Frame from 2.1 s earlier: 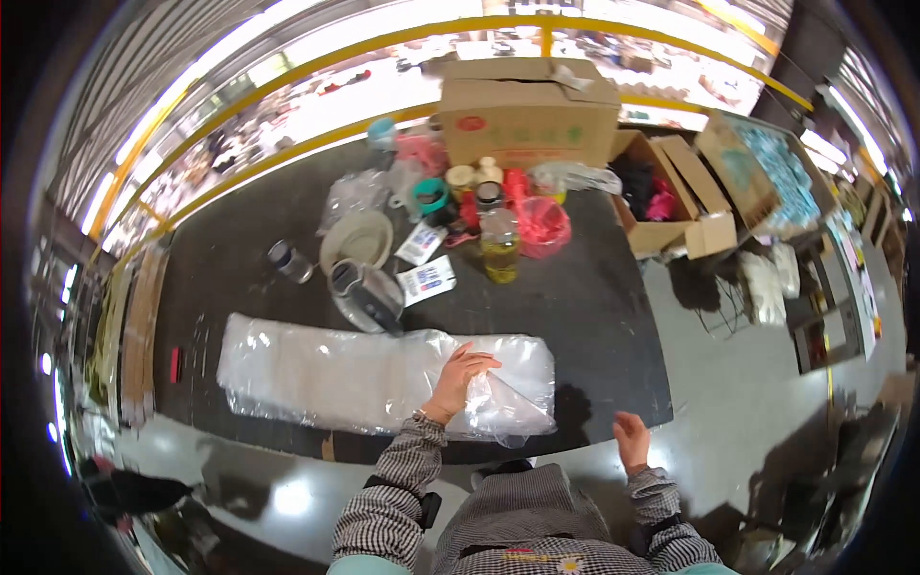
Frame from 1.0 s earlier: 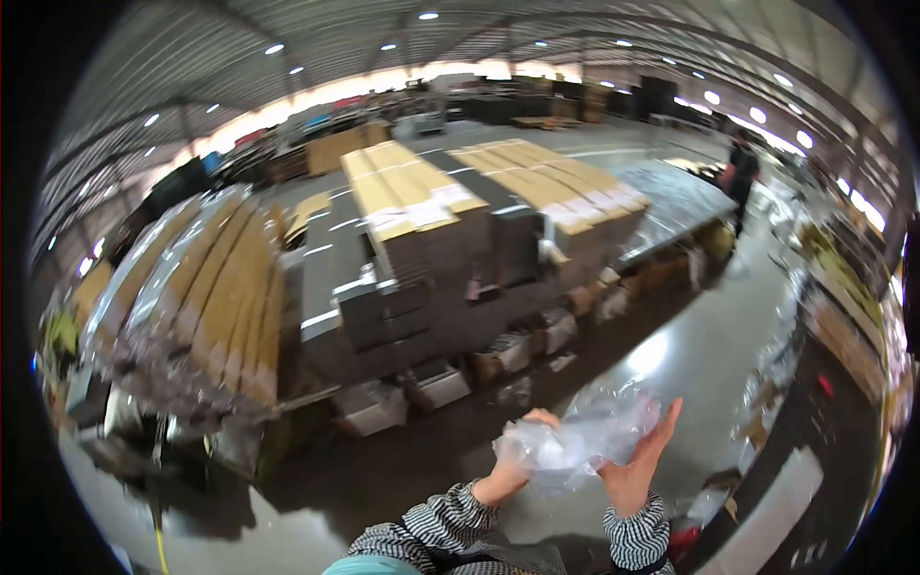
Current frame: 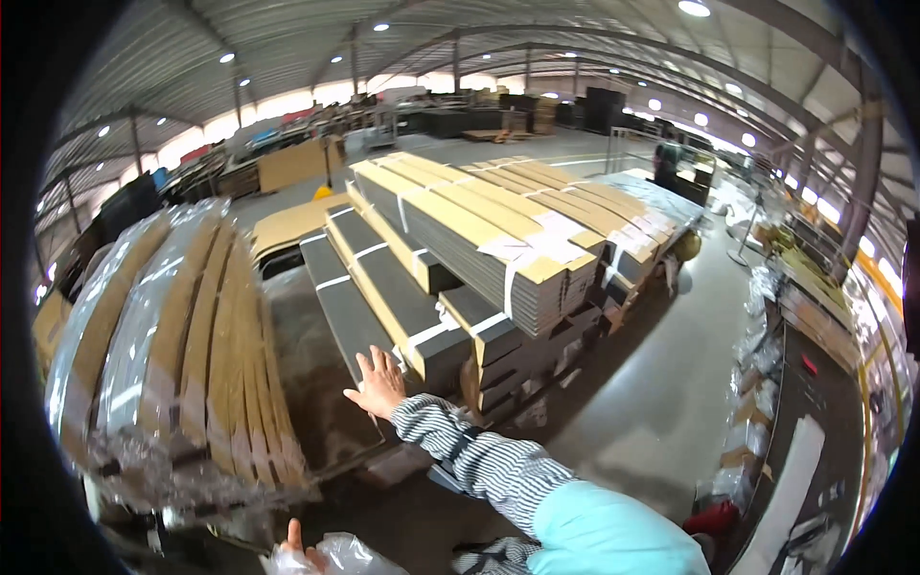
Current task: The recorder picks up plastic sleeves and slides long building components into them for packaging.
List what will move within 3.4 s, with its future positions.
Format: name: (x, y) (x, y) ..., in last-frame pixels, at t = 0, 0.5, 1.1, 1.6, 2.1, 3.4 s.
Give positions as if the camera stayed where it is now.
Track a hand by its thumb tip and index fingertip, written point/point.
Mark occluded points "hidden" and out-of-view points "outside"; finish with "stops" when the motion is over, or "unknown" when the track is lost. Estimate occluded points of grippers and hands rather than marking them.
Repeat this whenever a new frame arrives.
bunch of clear plastic sleeves: (342, 558) (341, 532) (416, 563) (441, 555) (443, 545) (422, 501)
strapped bundle of long dark panels: (342, 299) (360, 311) (385, 356) stops
left hand: (304, 545)/(293, 521) (284, 514)/(301, 512) (368, 537)/(373, 532) (402, 531)/(409, 541) (410, 543)/(422, 527) (412, 465)/(419, 469)
right hand: (351, 391)/(363, 353) (382, 392)/(393, 348) (439, 508)/(425, 512) (481, 496)/(479, 509) (501, 502)/(501, 500) (476, 429)/(474, 442)

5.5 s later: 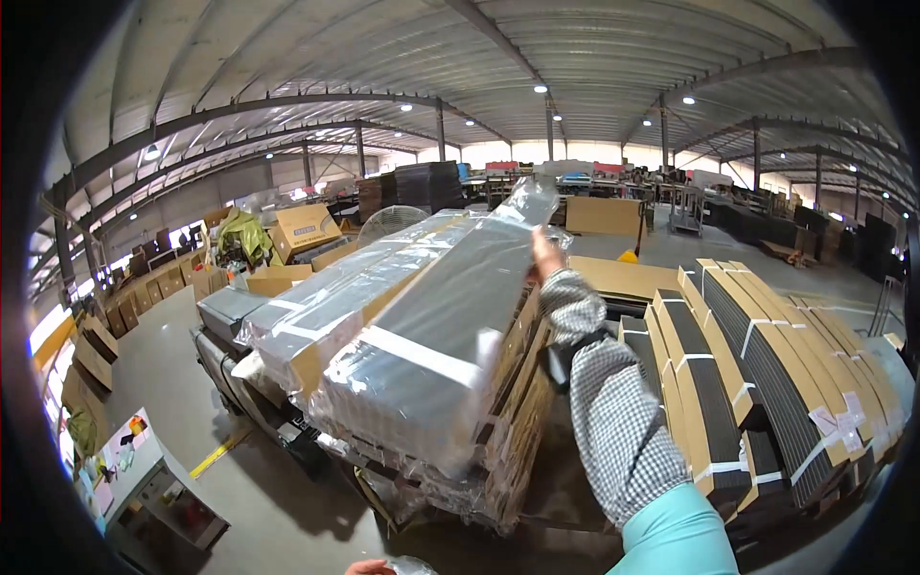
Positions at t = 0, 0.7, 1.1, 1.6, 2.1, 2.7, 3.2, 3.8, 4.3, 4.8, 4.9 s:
bunch of clear plastic sleeves: (408, 566) outside outside outside outside outside outside outside (572, 574) outside outside
strapped bundle of long dark panels: (448, 302) (416, 282) stops
strapped bundle of long dark panels: hidden (648, 421) (649, 480) (649, 480) (649, 480) (649, 480) (649, 480) (656, 466) (653, 461) (643, 468) (643, 503)
left hand: (387, 567)/(387, 556) (459, 552)/(448, 529) outside outside outside outside outside (599, 566)/(606, 563) (604, 549)/(606, 553) (587, 569)/(580, 557) (596, 565)/(590, 544)
right hand: (549, 222)/(538, 240) (619, 501)/(651, 470) outside outside outside outside outside (665, 565)/(666, 562) (664, 545)/(656, 554) (633, 558)/(633, 553) (650, 549)/(650, 543)

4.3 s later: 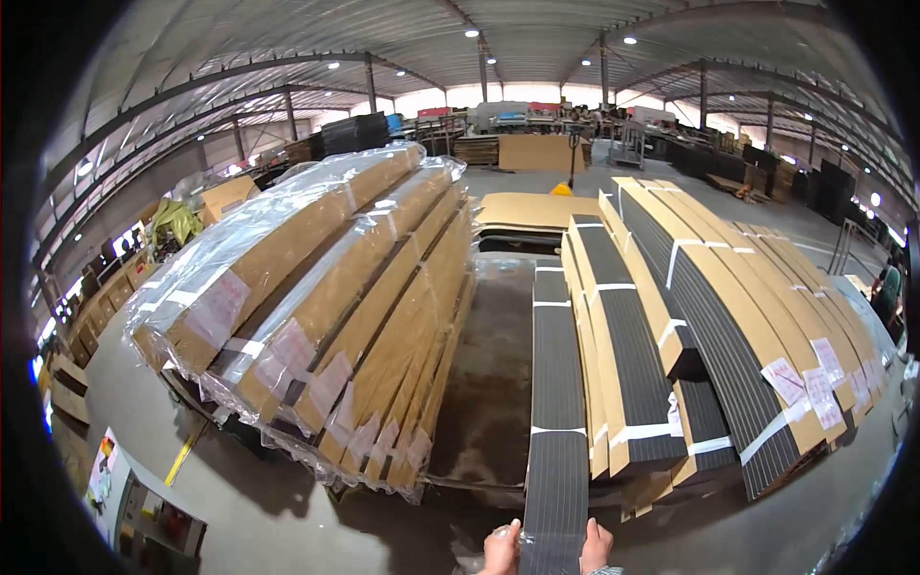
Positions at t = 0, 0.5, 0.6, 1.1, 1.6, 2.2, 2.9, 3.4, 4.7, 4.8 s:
bunch of clear plastic sleeves: (482, 553) (464, 560) (488, 565) outside outside (297, 539) (380, 552) outside (473, 543) (471, 541)
strapped bundle of long dark panels: (556, 424) (549, 429) (542, 476) outside (493, 376) (328, 258) (296, 247) stops
strapped bundle of long dark panels: hidden hidden (548, 339) (548, 339) (548, 339) (548, 339) (540, 379) (511, 470) (546, 414) (544, 416)
left hand: (515, 525)/(519, 529) (503, 546)/(495, 532) (504, 547)/(493, 522) outside (210, 562)/(210, 522) (268, 533)/(264, 515) (356, 519)/(353, 499) outside/(386, 569) (506, 542)/(507, 536) (506, 543)/(506, 537)
right hand: (590, 520)/(581, 531) (562, 530)/(561, 523) (573, 525)/(572, 518) outside (461, 557)/(489, 509) (387, 237)/(393, 237) (530, 481)/(555, 449) outside (579, 523)/(580, 520) (579, 525)/(581, 522)

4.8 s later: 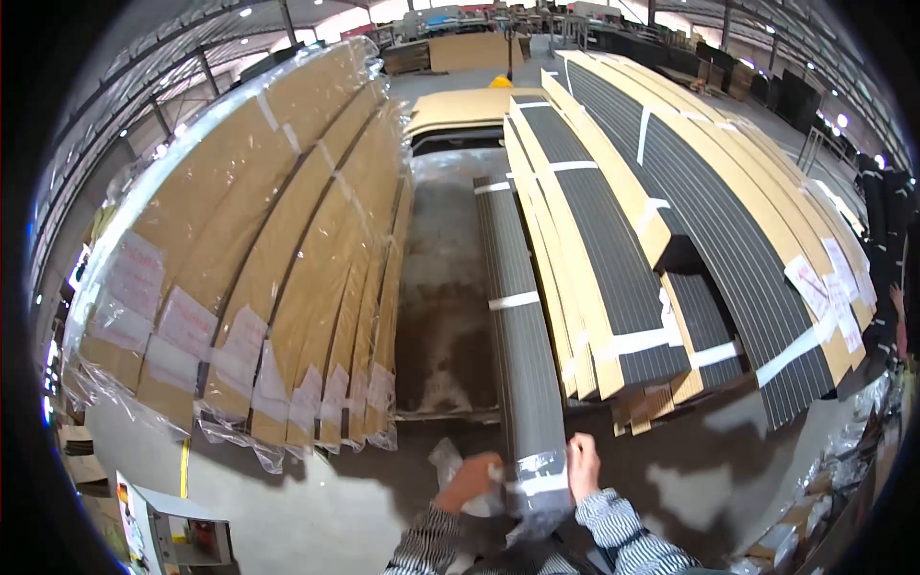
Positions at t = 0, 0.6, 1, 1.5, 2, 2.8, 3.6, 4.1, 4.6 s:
bunch of clear plastic sleeves: (463, 480) (457, 480) (459, 486) (409, 556) hidden (167, 553) (313, 508) (338, 561) outside
strapped bundle of long dark panels: (517, 323) (516, 345) (531, 321) (504, 516) outside (97, 289) (182, 225) stops
strapped bundle of long dark panels: hidden hidden hidden (382, 434) (382, 434) hidden (501, 274) (496, 373) (496, 373)
left hand: (500, 476)/(499, 469) (496, 462)/(500, 473) (504, 466)/(490, 449) (466, 549)/(460, 536) unknown
right hand: (575, 446)/(576, 442) (566, 446)/(562, 457) (561, 447)/(560, 439) (555, 488)/(550, 477) outside/(465, 537) (139, 57)/(159, 74) (497, 387)/(530, 349) (456, 502)/(469, 471) (455, 564)/(458, 560)

